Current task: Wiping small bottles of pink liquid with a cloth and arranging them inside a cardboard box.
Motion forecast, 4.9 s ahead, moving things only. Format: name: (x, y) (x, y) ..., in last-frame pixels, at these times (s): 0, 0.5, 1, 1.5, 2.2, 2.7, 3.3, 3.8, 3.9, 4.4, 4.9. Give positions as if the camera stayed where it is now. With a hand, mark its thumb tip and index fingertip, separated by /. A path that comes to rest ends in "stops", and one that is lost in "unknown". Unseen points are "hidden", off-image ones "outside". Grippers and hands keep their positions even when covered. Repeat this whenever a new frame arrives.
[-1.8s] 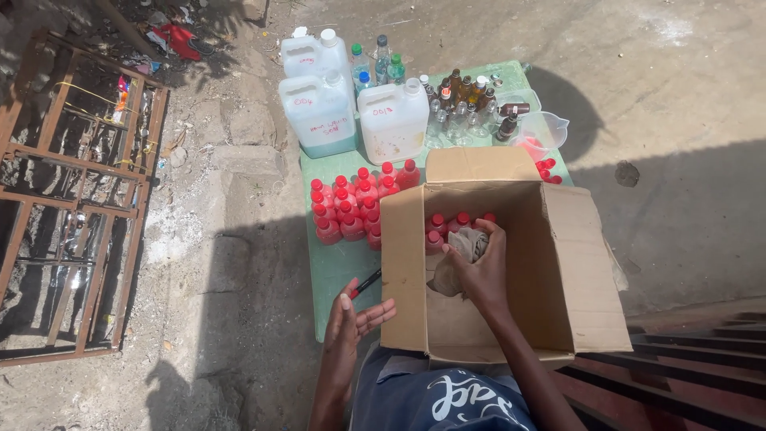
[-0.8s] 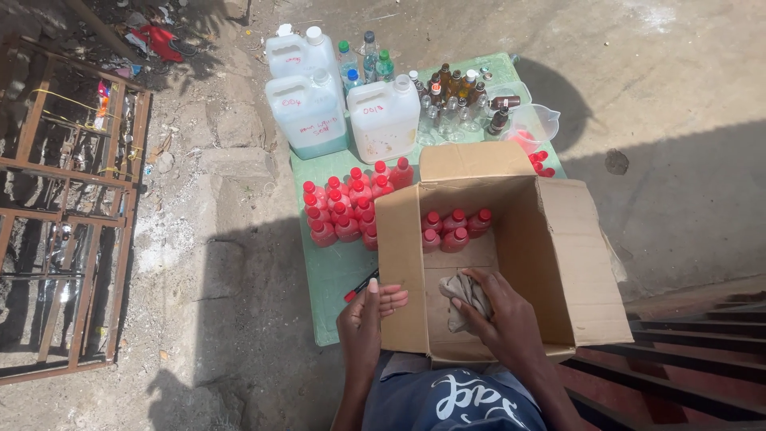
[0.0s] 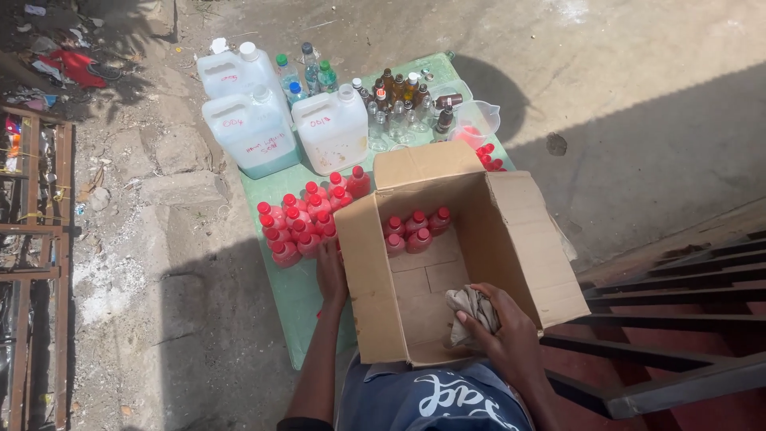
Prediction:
grey-beige cloth: (472, 312) (476, 310) (455, 299) (400, 342) (393, 363) (452, 425) (447, 354) (433, 334) (438, 325) (425, 329) (430, 351)
small red-capped bottle of pink liquid: (332, 239) (329, 262) (289, 315) (393, 355) (381, 359) (476, 403) (428, 359) (439, 339) (440, 344) (410, 359) (417, 367)
left hand: (349, 251)/(339, 238) (324, 261)/(316, 256) (259, 302)/(253, 298) (337, 334)/(361, 313) (287, 336)/(328, 323) (357, 314)/(410, 323) (356, 335)/(390, 288) (386, 326)/(410, 295) (396, 330)/(415, 302) (398, 334)/(383, 313) (386, 338)/(390, 314)
right hand: (462, 316)/(472, 290) (466, 311)/(476, 286) (451, 307)/(447, 275) (395, 360)/(387, 327) (387, 396)/(375, 368) (465, 359)/(399, 325) (416, 381)/(428, 318) (419, 360)/(420, 316) (425, 342)/(426, 300) (410, 340)/(405, 309) (423, 341)/(412, 312)

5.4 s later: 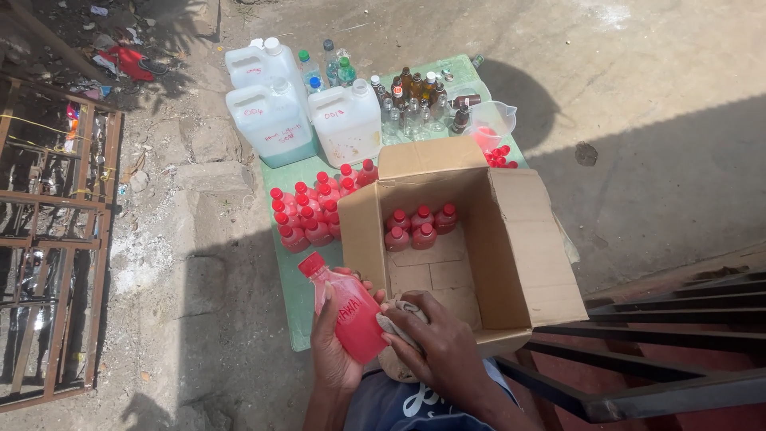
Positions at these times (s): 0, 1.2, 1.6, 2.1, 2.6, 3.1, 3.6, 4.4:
grey-beige cloth: (401, 329) (369, 307) (395, 280) (389, 330) (382, 321) (415, 299) (381, 333) (379, 338)
small red-capped bottle of pink liquid: (349, 311) (358, 295) (368, 311) (347, 295) (363, 290) (373, 308) (345, 297) (349, 295)
left hand: (331, 293)/(345, 275) (320, 279)/(378, 276) (323, 283)/(374, 268) (291, 273)/(346, 254) (326, 274)/(377, 266) (332, 283)/(372, 267) (310, 275)/(334, 257) (319, 276)/(357, 290)
right hand: (387, 337)/(386, 311) (362, 323)/(344, 309) (384, 288)/(381, 274) (380, 345)/(372, 334) (380, 338)/(361, 327) (400, 313)/(398, 293) (390, 356)/(366, 343) (375, 358)/(361, 346)

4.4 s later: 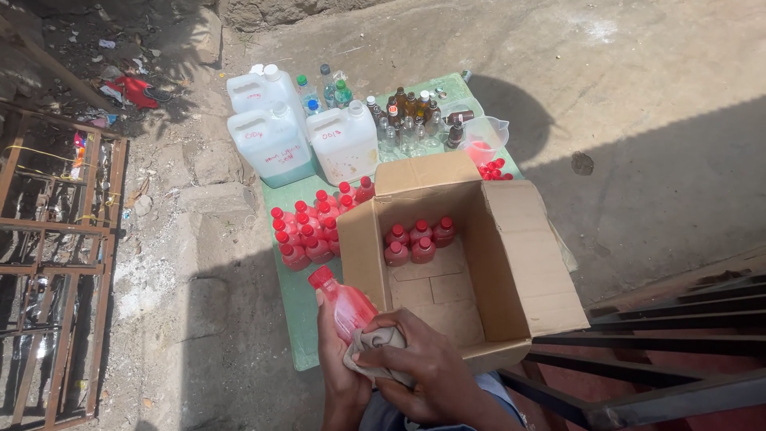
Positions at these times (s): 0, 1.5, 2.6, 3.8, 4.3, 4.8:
grey-beige cloth: (377, 352) (442, 351) (454, 329) (401, 327) (422, 279) (418, 291)
small red-capped bottle of pink liquid: (348, 311) (407, 323) (409, 320) (386, 300) (401, 319) (396, 320)
left hand: (319, 293)/(356, 306) (382, 286)/(419, 294) (381, 289)/(416, 284) (357, 292)/(391, 286) (374, 295)/(402, 280) (384, 307)/(393, 284)
right hand: (374, 372)/(360, 360) (440, 373)/(424, 356) (445, 346)/(435, 329) (402, 347)/(384, 341) (411, 296)/(400, 286) (406, 285)/(408, 277)

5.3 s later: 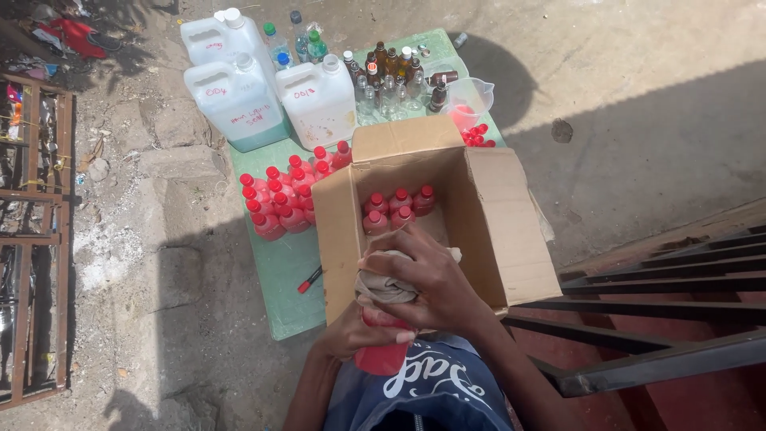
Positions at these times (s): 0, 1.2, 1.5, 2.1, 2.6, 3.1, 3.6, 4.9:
grey-beige cloth: (389, 278) (430, 250) (404, 280) (418, 273) (423, 272) (424, 281) (430, 288) (401, 324)
small red-capped bottle of pink liquid: (383, 339) (395, 286) (371, 286) (369, 289) (369, 284) (363, 287) (368, 292) (373, 319)
left hand: (409, 336)/(417, 319) (341, 263)/(356, 234) (343, 262)/(369, 275) (333, 267)/(356, 272) (335, 261)/(357, 273) (333, 263)/(364, 273) (324, 270)/(352, 274) (339, 261)/(372, 292)
right hand: (365, 301)/(363, 266) (402, 255)/(423, 231) (386, 285)/(409, 263) (401, 268)/(416, 271) (400, 272)/(418, 248) (424, 267)/(415, 243) (408, 280)/(428, 282) (388, 336)/(387, 309)

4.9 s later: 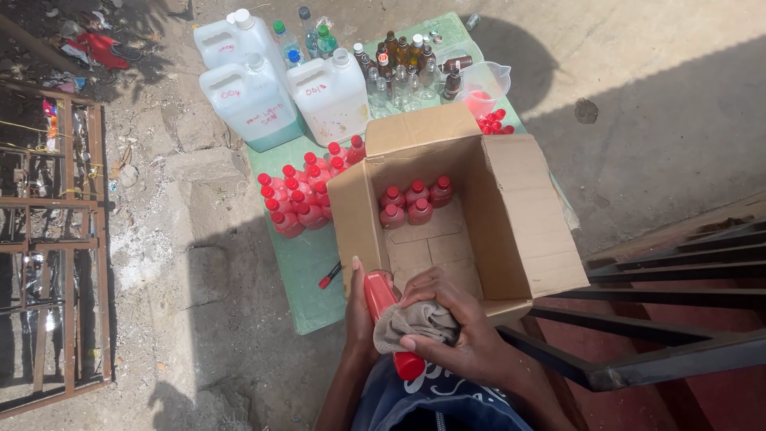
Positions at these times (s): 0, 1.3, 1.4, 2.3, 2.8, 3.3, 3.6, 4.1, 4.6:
grey-beige cloth: (415, 324) (403, 308) (400, 289) (376, 295) (378, 292) (357, 267) (387, 283) (361, 294) (342, 303)
small red-capped bottle of pink liquid: (389, 317) (373, 324) (380, 334) (364, 346) (365, 336) (383, 307) (398, 317) (414, 310) (450, 240)
left hand: (353, 260)/(387, 290) (358, 263)/(388, 263) (371, 280)/(373, 266) (373, 307)/(364, 297) (341, 285)/(359, 280) (342, 268)/(352, 264) (365, 270)/(397, 286) (372, 279)/(373, 292) (284, 300)/(303, 279)
right hand: (402, 337)/(400, 310) (386, 313)/(386, 295) (387, 290)/(384, 273) (371, 294)/(379, 281) (396, 301)/(401, 271) (377, 331)/(398, 294) (384, 323)/(403, 315) (419, 293)/(447, 297) (451, 234)/(460, 229)

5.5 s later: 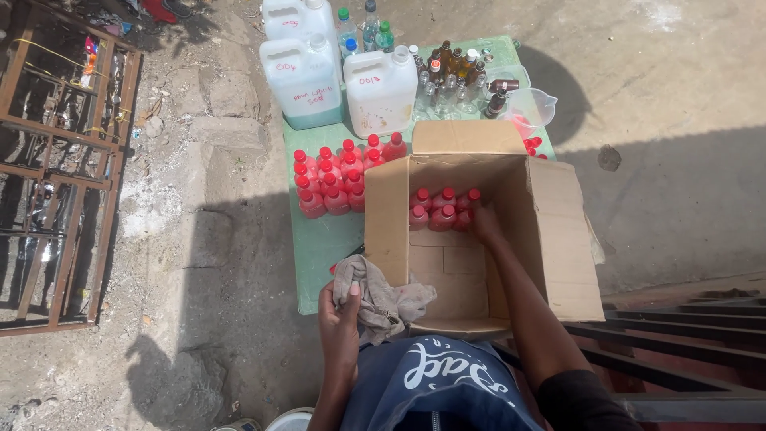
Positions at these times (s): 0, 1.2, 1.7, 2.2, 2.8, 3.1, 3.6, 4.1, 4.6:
grey-beige cloth: (377, 299) (476, 245) (467, 273) (488, 292) (482, 266) (452, 261) (481, 300) (490, 273) (469, 312)
small red-capped bottle of pink liquid: (311, 204) (311, 204) (305, 203) (311, 205) (275, 246) (354, 265) (432, 265) (439, 281) (416, 269)
left hand: (354, 286)/(348, 276) (361, 246)/(358, 241) (314, 196)/(292, 186) (315, 200)/(303, 195) (240, 235)/(239, 236) (318, 234)/(321, 239) (434, 231)/(427, 244) (436, 240)/(426, 254) (402, 230)/(403, 246)
right hand: (471, 192)/(464, 203) (467, 248)/(487, 226) (495, 278)/(493, 259) (500, 301)/(502, 275) (476, 285)/(490, 238) (427, 289)/(439, 245) (439, 319)/(486, 284) (468, 277)/(485, 259) (441, 322)/(478, 286)

